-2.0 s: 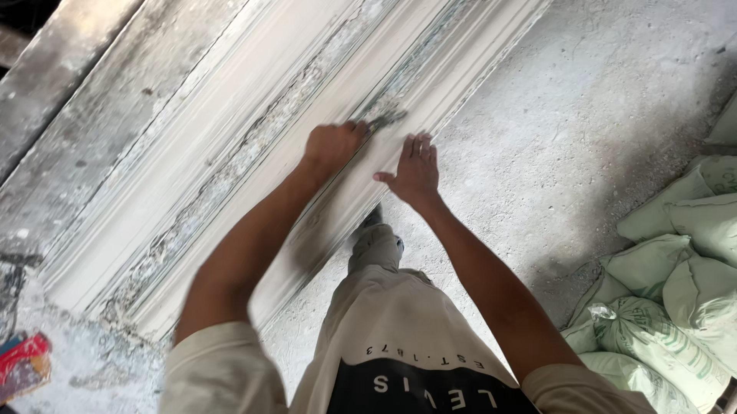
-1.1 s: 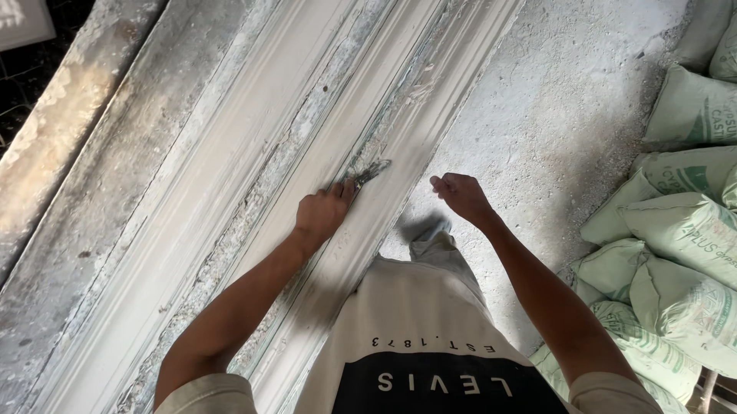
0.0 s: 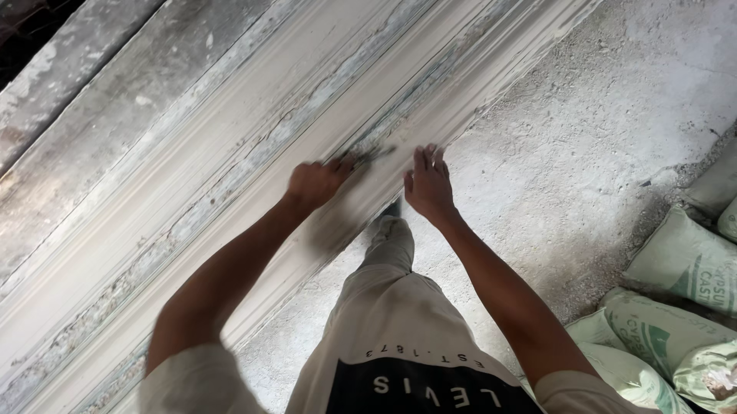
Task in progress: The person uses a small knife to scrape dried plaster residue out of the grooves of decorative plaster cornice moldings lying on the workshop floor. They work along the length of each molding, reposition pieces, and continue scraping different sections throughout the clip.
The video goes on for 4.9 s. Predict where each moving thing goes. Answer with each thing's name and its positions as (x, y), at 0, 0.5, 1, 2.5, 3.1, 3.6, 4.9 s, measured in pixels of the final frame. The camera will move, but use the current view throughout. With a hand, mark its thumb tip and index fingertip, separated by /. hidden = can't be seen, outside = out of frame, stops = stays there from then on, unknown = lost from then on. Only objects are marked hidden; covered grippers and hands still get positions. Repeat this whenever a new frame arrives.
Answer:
small metal putty knife: (366, 158) (455, 71) (509, 23) outside outside outside outside
left hand: (336, 176)/(349, 153) (430, 88)/(441, 70) (484, 42)/(493, 24) outside outside outside outside
right hand: (402, 170)/(417, 141) (480, 131)/(480, 120) (520, 77)/(522, 61) outside outside outside outside

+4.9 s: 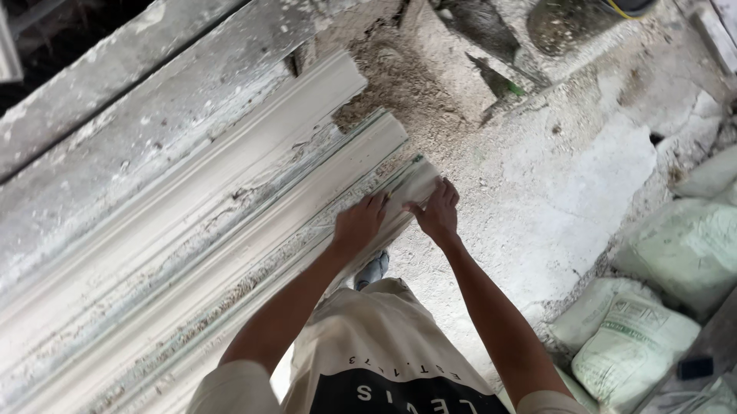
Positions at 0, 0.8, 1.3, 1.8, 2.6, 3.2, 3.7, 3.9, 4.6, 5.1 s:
small metal putty knife: (388, 191) (232, 351) outside outside outside outside outside outside outside outside
left hand: (387, 207)/(384, 191) (248, 361)/(224, 353) outside outside outside outside outside outside outside outside
right hand: (400, 205)/(441, 174) (297, 258)/(299, 254) outside outside outside outside outside outside outside outside

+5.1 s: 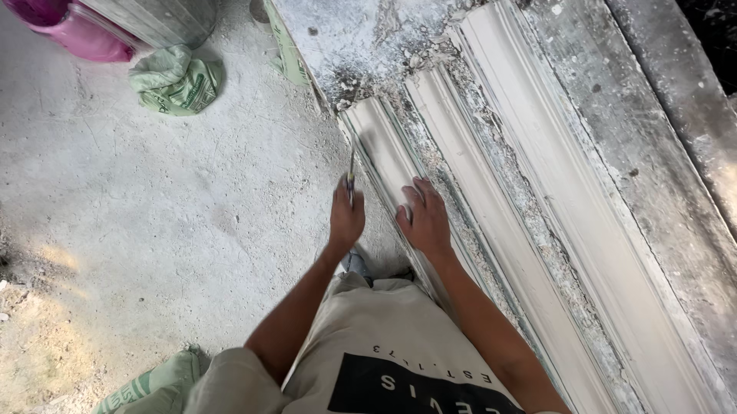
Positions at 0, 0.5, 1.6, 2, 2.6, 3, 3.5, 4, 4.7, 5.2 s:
small metal putty knife: (351, 173) (356, 205) (355, 150) (372, 176) (382, 204) (401, 231) (415, 258) (400, 229) (454, 313) (445, 298)
left hand: (359, 185)/(343, 166) (351, 226)/(347, 207) (329, 144)/(340, 148) (342, 162)/(355, 169) (356, 199)/(370, 205) (370, 222)/(388, 229) (394, 253)/(395, 249) (372, 223)/(391, 231) (430, 303)/(443, 308) (417, 291)/(425, 292)
right hand: (403, 208)/(408, 188) (401, 208)/(404, 189) (447, 319)/(472, 324) (444, 314)/(473, 323) (444, 315)/(471, 319) (446, 318)/(471, 316) (440, 319)/(473, 313) (438, 317)/(471, 311) (491, 405)/outside outside

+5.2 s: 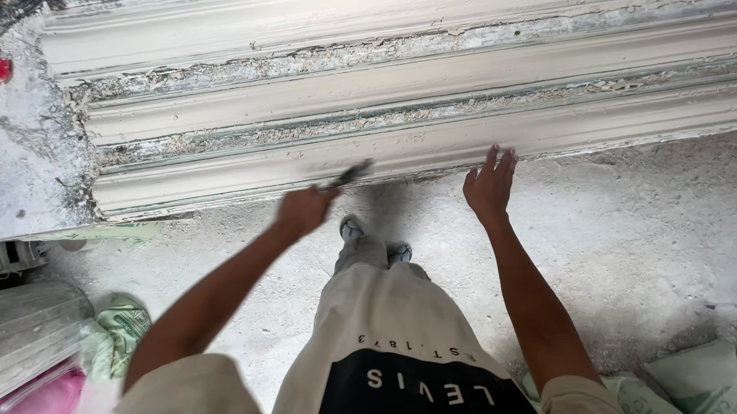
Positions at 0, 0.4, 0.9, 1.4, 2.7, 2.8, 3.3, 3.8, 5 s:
small metal putty knife: (346, 177) (353, 179) (392, 176) (367, 178) (465, 164) (530, 155) (473, 164) (603, 140) (697, 136)
left hand: (327, 202)/(335, 193) (337, 200)/(349, 189) (372, 198)/(387, 187) (348, 196)/(361, 187) (454, 184)/(465, 175) (519, 174)/(511, 177) (456, 184)/(463, 176) (586, 159)/(592, 152) (673, 158)/(670, 151)
right hand: (471, 164)/(498, 136) (481, 171)/(498, 142) (488, 173)/(499, 144) (490, 181)/(495, 152) (601, 158)/(612, 136) (602, 160)/(610, 135) (596, 169)/(626, 136) (671, 152)/(705, 124) (709, 153)/(722, 129)

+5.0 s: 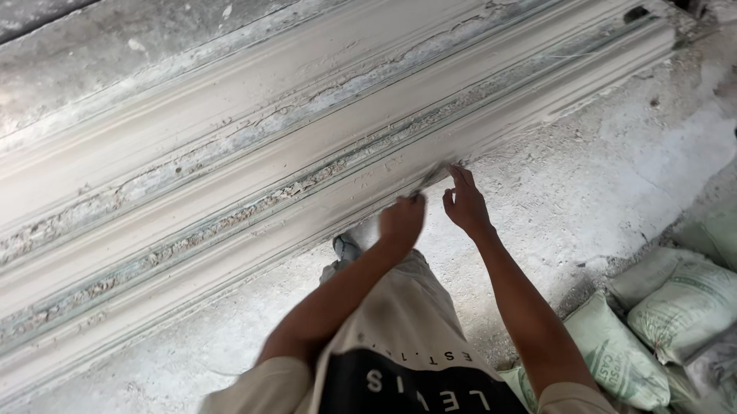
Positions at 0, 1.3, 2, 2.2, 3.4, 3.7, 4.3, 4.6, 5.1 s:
small metal putty knife: (426, 183) (468, 160) (507, 145) (514, 136) (531, 124) (562, 109) (574, 101) (591, 91) (621, 74)
left hand: (412, 210)/(412, 202) (456, 191)/(459, 180) (498, 173)/(500, 165) (506, 160)/(510, 151) (524, 152)/(526, 139) (550, 135)/(551, 125) (569, 124)/(569, 118) (586, 118)/(587, 107) (611, 97)/(607, 97)
right hand: (448, 191)/(451, 166) (545, 115)/(567, 87) (551, 132)/(563, 101) (553, 132)/(559, 104) (603, 88)/(634, 59) (602, 86)/(634, 58) (606, 84)/(629, 59) (608, 83)/(627, 60) (624, 72)/(636, 48)

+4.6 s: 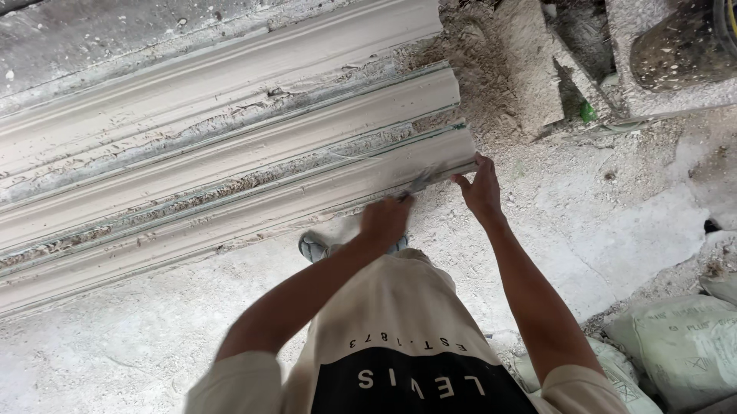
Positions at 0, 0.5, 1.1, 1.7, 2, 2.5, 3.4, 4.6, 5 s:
small metal putty knife: (416, 185) (441, 175) (463, 174) (347, 227) (341, 250) (304, 256) (98, 378) outside outside
left hand: (403, 213)/(412, 201) (425, 198)/(427, 195) (461, 192)/(462, 191) (353, 221)/(356, 228) (332, 260)/(344, 275) (314, 262)/(314, 263) (96, 383)/(114, 372) outside outside
right hand: (450, 175)/(477, 154) (457, 170)/(474, 146) (488, 171)/(491, 152) (443, 219)/(446, 211) (421, 224)/(422, 214) (384, 242)/(386, 235) (136, 343)/(147, 335) outside outside

